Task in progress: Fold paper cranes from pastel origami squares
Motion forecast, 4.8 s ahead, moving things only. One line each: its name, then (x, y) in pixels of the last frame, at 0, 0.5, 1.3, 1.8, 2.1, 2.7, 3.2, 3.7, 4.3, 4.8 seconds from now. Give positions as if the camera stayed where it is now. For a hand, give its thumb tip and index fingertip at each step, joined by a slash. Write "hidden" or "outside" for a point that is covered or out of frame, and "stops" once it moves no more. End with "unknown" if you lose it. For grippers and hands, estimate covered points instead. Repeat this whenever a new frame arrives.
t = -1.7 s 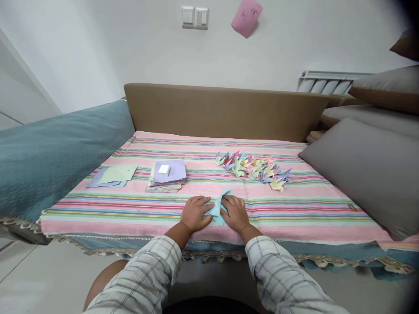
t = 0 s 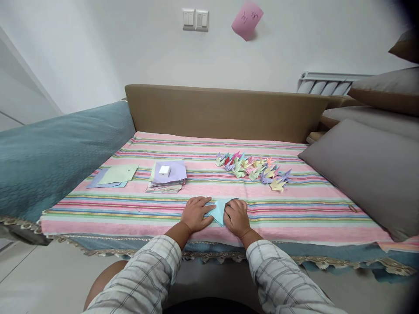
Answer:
right hand: (224, 212)/(223, 213) (242, 200)/(237, 194) (240, 193)/(226, 200) (226, 201)/(224, 204) (224, 206)/(223, 202) (224, 210)/(220, 206) (224, 208)/(219, 204) (227, 205)/(221, 202) (224, 208)/(218, 202) (230, 210)/(223, 207)

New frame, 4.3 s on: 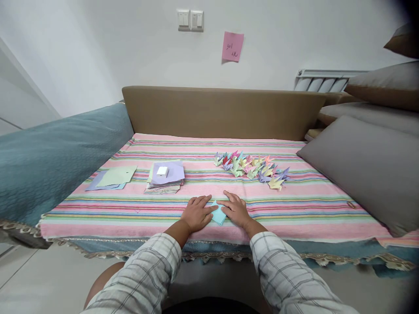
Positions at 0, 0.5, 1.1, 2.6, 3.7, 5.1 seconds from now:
right hand: (222, 208)/(216, 202) (229, 209)/(221, 206) (231, 206)/(227, 211) (219, 212)/(215, 207) (218, 222)/(218, 221) (222, 211)/(218, 207)

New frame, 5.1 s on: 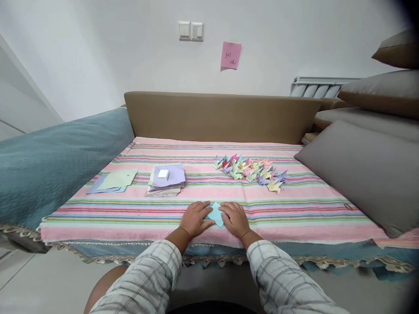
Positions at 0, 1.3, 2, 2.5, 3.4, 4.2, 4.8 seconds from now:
left hand: (214, 223)/(214, 210) (208, 213)/(208, 213) (208, 214)/(206, 212) (210, 220)/(212, 213) (213, 222)/(216, 218) (208, 215)/(211, 213) (212, 219)/(213, 217)
right hand: (222, 213)/(218, 210) (222, 214)/(223, 216) (224, 212)/(224, 215) (224, 211)/(224, 215) (225, 212)/(221, 214) (221, 212)/(219, 210) (220, 213)/(219, 209)

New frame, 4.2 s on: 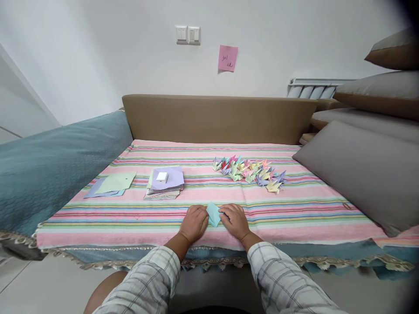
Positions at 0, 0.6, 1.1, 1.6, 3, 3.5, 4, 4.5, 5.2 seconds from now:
left hand: (208, 218)/(210, 216) (212, 222)/(213, 219) (212, 221)/(214, 220) (212, 221)/(214, 220) (219, 222)/(219, 217) (220, 222)/(219, 218) (219, 222)/(217, 210) (220, 222)/(218, 210) (222, 223)/(220, 208)

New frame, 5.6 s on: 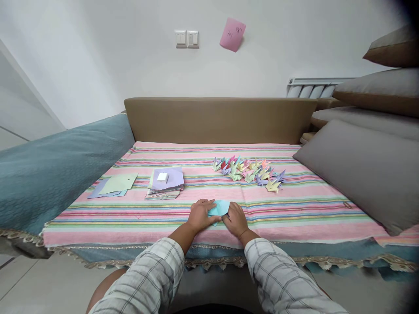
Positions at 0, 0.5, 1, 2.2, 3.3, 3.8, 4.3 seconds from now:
left hand: (220, 219)/(217, 205) (220, 216)/(217, 207) (219, 216)/(217, 212) (216, 215)/(209, 215) (208, 209)/(212, 205) (215, 211)/(215, 208) (218, 214)/(216, 207)
right hand: (225, 213)/(222, 212) (229, 208)/(225, 206) (231, 211)/(230, 198) (225, 211)/(226, 213) (223, 213)/(220, 211) (224, 212)/(222, 213) (226, 211)/(224, 208)

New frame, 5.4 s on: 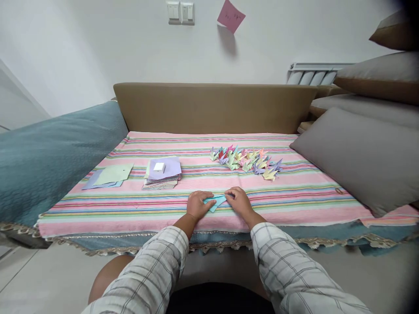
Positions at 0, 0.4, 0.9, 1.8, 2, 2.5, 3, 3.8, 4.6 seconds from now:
left hand: (215, 201)/(214, 196) (215, 201)/(214, 197) (214, 202)/(214, 198) (222, 209)/(224, 203) (223, 210)/(225, 203) stops

